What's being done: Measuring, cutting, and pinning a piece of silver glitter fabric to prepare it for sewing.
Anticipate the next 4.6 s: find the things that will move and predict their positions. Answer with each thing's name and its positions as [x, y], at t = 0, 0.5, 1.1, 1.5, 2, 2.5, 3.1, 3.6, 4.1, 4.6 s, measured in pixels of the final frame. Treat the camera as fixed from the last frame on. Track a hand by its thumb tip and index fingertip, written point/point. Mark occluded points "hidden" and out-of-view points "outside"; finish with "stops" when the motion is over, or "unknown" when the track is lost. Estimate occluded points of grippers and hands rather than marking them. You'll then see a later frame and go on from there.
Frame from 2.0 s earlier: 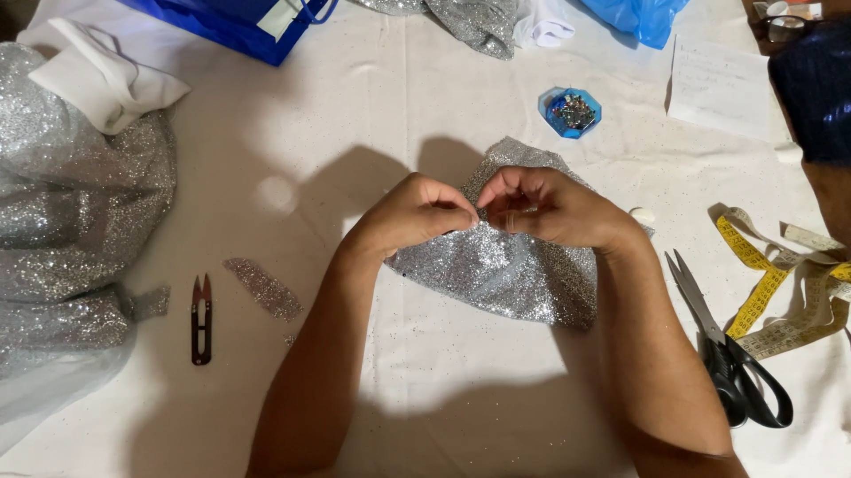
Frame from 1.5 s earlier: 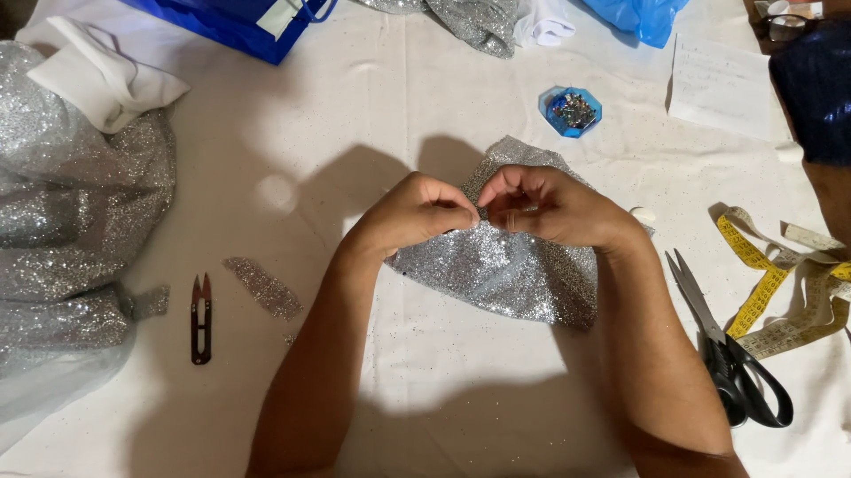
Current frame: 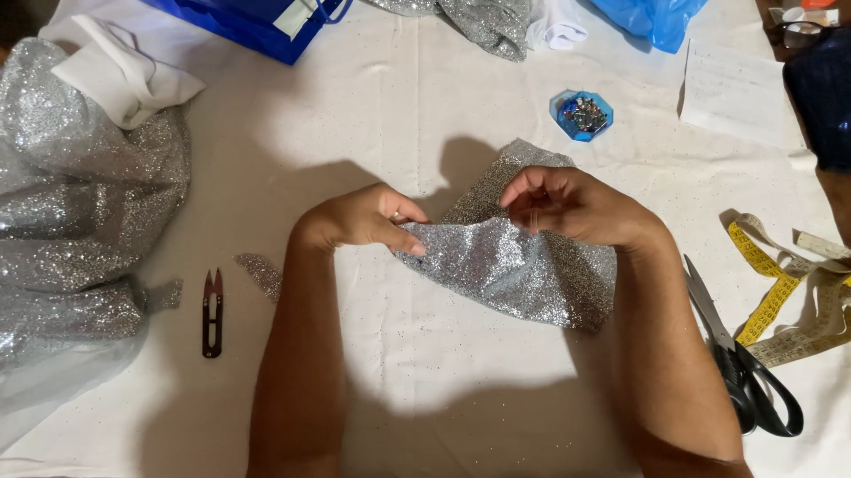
silver glitter fabric piece: [519, 259] [519, 259] [520, 258] [521, 257] [523, 257] [513, 249] [533, 280] [539, 280] stops
large black-handled scissors: [735, 358] [735, 358] [735, 358] [735, 358] [735, 358] [735, 358] [735, 358] [736, 365] [690, 402] [665, 392]
left hand: [423, 254]/[435, 231] [409, 255]/[429, 229] [406, 255]/[426, 227] [407, 252]/[423, 224] [429, 247]/[443, 224] [470, 200]/[477, 190] [548, 321]/[552, 288] [559, 337]/[538, 302] [562, 334]/[529, 300] [556, 322]/[582, 280]
right hand: [519, 227]/[503, 211] [520, 226]/[502, 210] [520, 225]/[502, 210] [523, 224]/[506, 211] [517, 245]/[504, 224] [537, 295]/[548, 282] [593, 378]/[597, 372] [735, 408]/[762, 383] [689, 453]/[695, 433] [665, 447]/[666, 428]

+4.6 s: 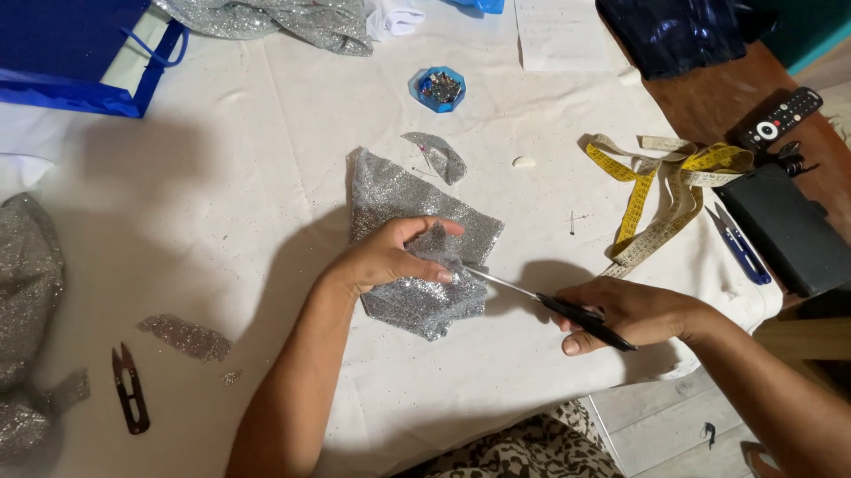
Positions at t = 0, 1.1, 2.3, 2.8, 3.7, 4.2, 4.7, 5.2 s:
silver glitter fabric piece: [423, 243] [422, 243] [421, 246] [421, 248] [414, 250] [408, 251] stops
large black-handled scissors: [556, 305] [522, 300] [503, 288] [501, 284] [490, 274] [488, 274] [484, 271] [477, 265]
left hand: [446, 278]/[461, 235] [446, 271]/[452, 221] [444, 255]/[446, 208] [437, 248]/[441, 205] [424, 241]/[421, 205] [414, 234]/[404, 231] [414, 234]/[402, 233] [411, 233]/[412, 222]
right hand: [562, 351]/[566, 334] [525, 345]/[545, 337] [493, 332]/[531, 322] [496, 327]/[525, 314] [481, 322]/[497, 294] [484, 324]/[500, 291] [474, 319]/[491, 280] [467, 307]/[494, 296]

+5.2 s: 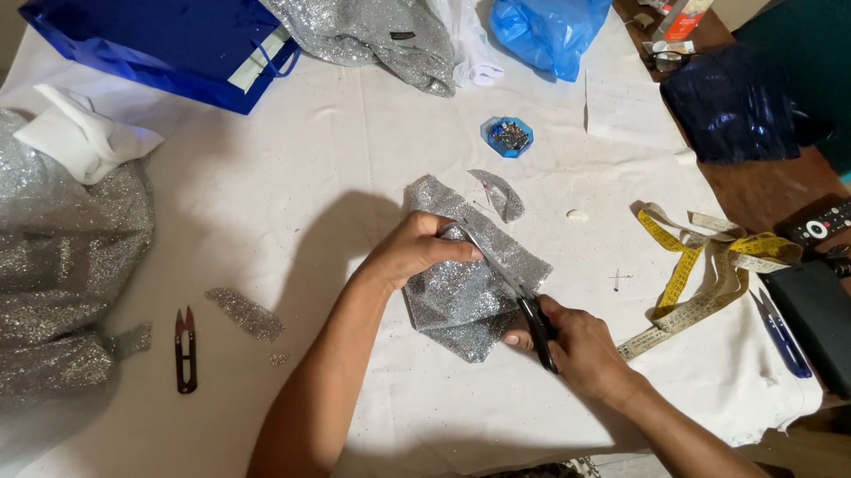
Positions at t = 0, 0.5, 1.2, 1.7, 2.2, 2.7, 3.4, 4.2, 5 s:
large black-handled scissors: [525, 300] [522, 304] [519, 302] [513, 295] [510, 291] [512, 287] [510, 280] [599, 281] [618, 294]
left hand: [478, 256]/[478, 247] [459, 237]/[464, 226] [457, 232]/[457, 238] [455, 233]/[459, 228] [459, 232]/[458, 232] [460, 232]/[458, 238] [464, 238]/[462, 240] [460, 228]/[462, 230] [461, 229]/[469, 227]
right hand: [512, 337]/[537, 332] [512, 342]/[538, 338] [509, 341]/[535, 340] [501, 332]/[519, 326] [495, 329]/[511, 320] [489, 323]/[517, 326] [483, 314]/[511, 313] [604, 290]/[611, 270] [490, 246]/[470, 226]

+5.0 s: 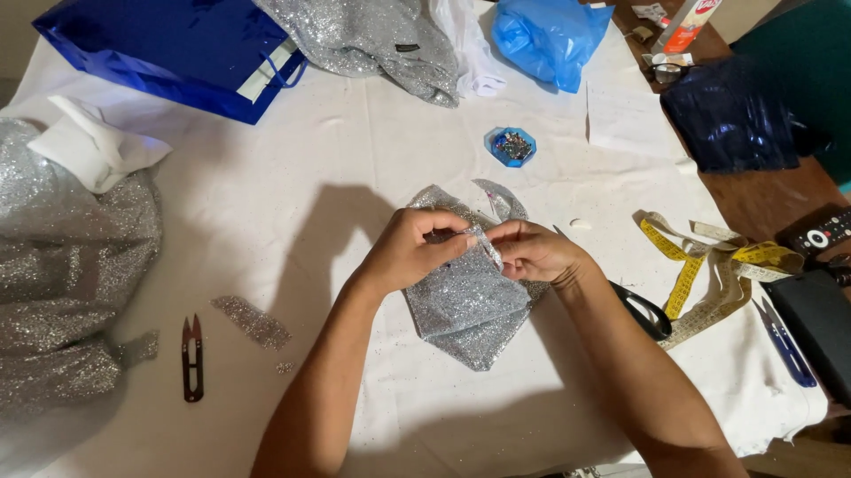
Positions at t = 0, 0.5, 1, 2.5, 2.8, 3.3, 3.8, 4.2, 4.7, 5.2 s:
large black-handled scissors: [632, 305] [632, 305] [632, 305] [618, 294] [618, 292] [564, 324] [554, 316] [532, 303] [514, 289] [511, 289]
left hand: [468, 240]/[476, 238] [466, 231]/[472, 233] [466, 230]/[473, 233] [469, 235]/[470, 237] [473, 243]/[470, 253] [471, 244]/[465, 254] [469, 241]/[460, 255] [466, 246]/[469, 244] stops
right hand: [495, 255]/[474, 236] [538, 259]/[523, 251] [493, 292]/[487, 294] [625, 337]/[640, 313] [630, 330]/[638, 315] [561, 369]/[575, 361] [543, 366]/[572, 357] [510, 351]/[536, 340] [492, 325]/[510, 317] [487, 326]/[506, 321]

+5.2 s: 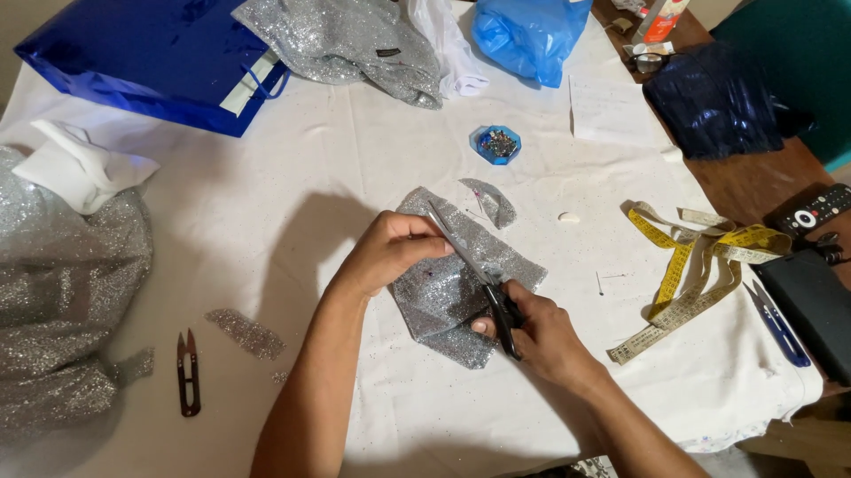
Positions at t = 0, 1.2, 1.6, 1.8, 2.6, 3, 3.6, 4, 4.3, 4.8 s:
large black-handled scissors: [489, 287] [514, 236] [530, 221] [535, 228] [549, 281] [534, 287] [523, 284] stops
left hand: [455, 249]/[456, 250] [440, 240]/[442, 247] [447, 260]/[445, 235] [459, 274]/[450, 244] [471, 273]/[446, 265] [479, 280]/[459, 270] [475, 278]/[459, 266] [480, 272]/[467, 260] [479, 270]/[467, 257] [451, 257]/[429, 263]
right hand: [476, 324]/[495, 318] [493, 296]/[503, 271] [498, 285]/[508, 265] [500, 294]/[510, 272] [540, 330]/[566, 309] [522, 340]/[554, 313] [513, 329]/[541, 312] stops

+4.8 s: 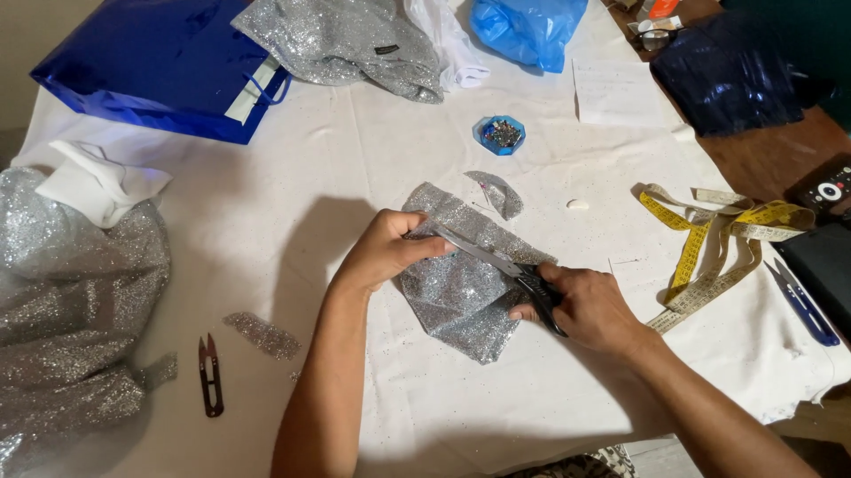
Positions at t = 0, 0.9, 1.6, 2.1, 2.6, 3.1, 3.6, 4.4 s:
large black-handled scissors: [521, 274] [509, 271] [497, 263] [497, 262] [498, 265] [572, 251] [584, 260] [584, 260]
left hand: [452, 251]/[431, 258] [456, 251]/[444, 256] [458, 254]/[455, 246] [461, 254]/[457, 244] [462, 255]/[457, 248] [450, 257]/[445, 256] [431, 259]/[434, 250] [410, 276]/[416, 246]
right hand: [513, 317]/[542, 303] [502, 310]/[525, 298] [489, 304]/[515, 294] [488, 303]/[513, 292] [489, 306]/[513, 296] [591, 287]/[599, 254] [491, 280]/[488, 267] [487, 264]/[474, 243]

